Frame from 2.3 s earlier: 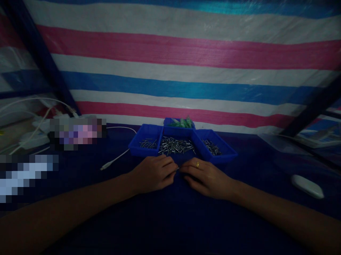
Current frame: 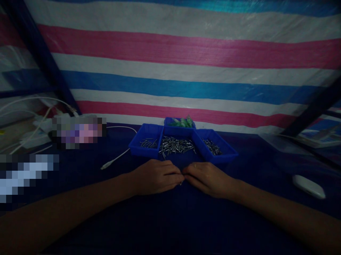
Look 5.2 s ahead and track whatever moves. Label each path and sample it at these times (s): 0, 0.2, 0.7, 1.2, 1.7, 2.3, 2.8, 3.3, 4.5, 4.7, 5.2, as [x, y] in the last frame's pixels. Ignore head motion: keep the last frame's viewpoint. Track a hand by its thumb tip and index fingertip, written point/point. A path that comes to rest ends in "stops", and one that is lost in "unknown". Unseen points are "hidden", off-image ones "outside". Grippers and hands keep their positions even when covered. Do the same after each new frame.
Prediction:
small metal pin: [180, 178] [181, 181] [181, 175] [182, 172] [182, 170] [181, 168] [182, 167] [182, 171] [182, 168] [182, 170] [179, 168]
left hand: [177, 182]/[182, 181] [178, 182]/[178, 180] [179, 178]/[172, 177] [174, 174]/[170, 176] [175, 172]/[170, 173] [176, 170]/[169, 173] [174, 168]/[171, 170] [174, 171]/[170, 172] [175, 170]/[172, 171] [174, 171]/[171, 172] [172, 167]/[172, 167]
right hand: [186, 178]/[184, 179] [186, 180]/[183, 178] [186, 178]/[186, 180] [189, 176]/[189, 176] [189, 173]/[189, 175] [188, 169]/[192, 176] [187, 170]/[187, 170] [190, 172]/[189, 174] [187, 171]/[188, 171] [189, 172]/[189, 173] [186, 179]/[184, 179]

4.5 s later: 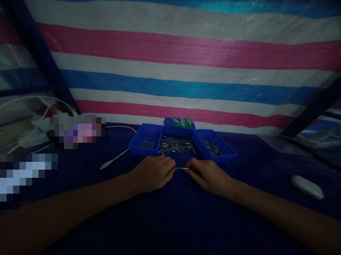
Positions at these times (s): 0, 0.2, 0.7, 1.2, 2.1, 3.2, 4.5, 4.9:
left hand: [174, 170]/[171, 171] [173, 171]/[171, 172] [172, 168]/[172, 167] [171, 168]/[170, 166] [170, 170]/[167, 170] [177, 175]/[176, 172] [175, 177]/[173, 177] [177, 179]/[175, 177]
right hand: [187, 171]/[187, 171] [189, 172]/[189, 174] [186, 180]/[184, 179] [191, 159]/[197, 133] [184, 182]/[174, 170] [185, 175]/[184, 176] [185, 182]/[181, 179] [185, 179]/[182, 179]

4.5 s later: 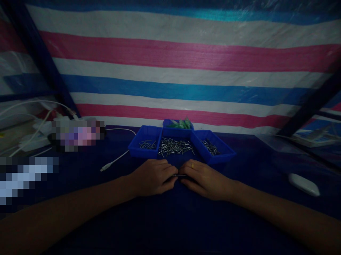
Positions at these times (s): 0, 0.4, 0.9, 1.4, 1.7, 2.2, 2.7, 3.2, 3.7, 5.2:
small metal pin: [180, 176] [179, 177] [178, 175] [178, 179] [178, 182] [178, 186] [180, 177] [179, 175] stops
left hand: [175, 178]/[173, 178] [177, 179]/[174, 178] [175, 177]/[172, 177] [177, 185]/[181, 184] [177, 180]/[181, 178] [178, 187]/[179, 185] [179, 179]/[175, 177] [175, 177]/[169, 179] [172, 176]/[170, 177] [174, 175]/[170, 176]
right hand: [184, 182]/[180, 180] [184, 179]/[181, 180] [184, 178]/[184, 180] [184, 181]/[184, 184] [183, 180]/[183, 182] [184, 183]/[180, 181] [184, 181]/[177, 176] [184, 178]/[181, 178] stops

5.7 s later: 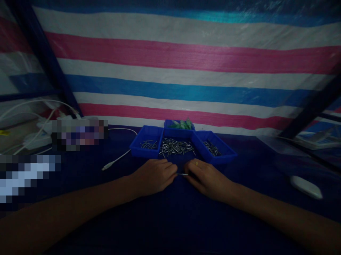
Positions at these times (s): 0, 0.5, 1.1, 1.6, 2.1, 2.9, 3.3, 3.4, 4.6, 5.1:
small metal pin: [182, 174] [181, 172] [180, 172] [181, 172] [181, 167] [181, 169] [182, 170] [182, 169] hidden hidden
left hand: [175, 175]/[170, 177] [177, 173]/[170, 176] [177, 173]/[170, 175] [175, 173]/[171, 176] [175, 169]/[172, 171] [173, 171]/[170, 173] [173, 171]/[171, 173] [173, 171]/[171, 173] [174, 170]/[178, 160] [172, 170]/[169, 170]
right hand: [187, 176]/[186, 177] [185, 173]/[185, 178] [184, 175]/[183, 177] [188, 175]/[185, 175] [187, 169]/[188, 173] [189, 171]/[187, 172] [190, 171]/[187, 173] [190, 171]/[188, 172] [192, 161]/[192, 139] [184, 176]/[177, 164]

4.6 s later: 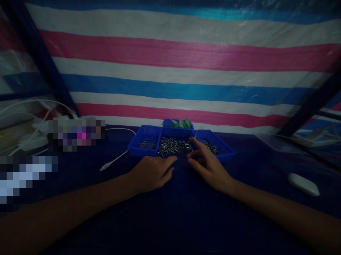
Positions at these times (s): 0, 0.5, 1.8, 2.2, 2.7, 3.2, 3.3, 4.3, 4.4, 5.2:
left hand: [172, 169]/[177, 160] [170, 170]/[168, 170] [170, 169]/[168, 169] [170, 169]/[168, 169] [170, 170]/[168, 169] [170, 170]/[168, 169] [170, 169]/[167, 168] [170, 170]/[168, 169] [170, 170]/[168, 169] [171, 171]/[171, 169]
right hand: [191, 160]/[190, 138] [183, 175]/[176, 163] [182, 175]/[177, 159] [181, 175]/[177, 160] [181, 176]/[177, 159] [182, 174]/[178, 158] [181, 175]/[178, 158] [181, 175]/[176, 159] [182, 175]/[176, 159] [183, 175]/[176, 169]

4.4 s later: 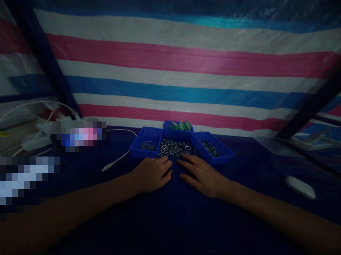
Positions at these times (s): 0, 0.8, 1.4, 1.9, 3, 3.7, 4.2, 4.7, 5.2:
small metal pin: hidden hidden [177, 162] [176, 164] [180, 171] [176, 170] [176, 174] hidden hidden
left hand: [171, 171]/[168, 170] [171, 172]/[171, 170] [172, 173]/[176, 168] [171, 173]/[175, 168] [174, 178]/[178, 176] [173, 175]/[175, 172] [174, 177]/[172, 175] [173, 174]/[171, 175] [173, 174]/[174, 174]
right hand: [182, 177]/[176, 160] [184, 177]/[176, 170] [184, 176]/[178, 170] [184, 176]/[176, 171] [185, 175]/[184, 175] [184, 175]/[179, 171] [184, 180]/[178, 178] [184, 186]/[175, 179] [183, 184]/[172, 173]

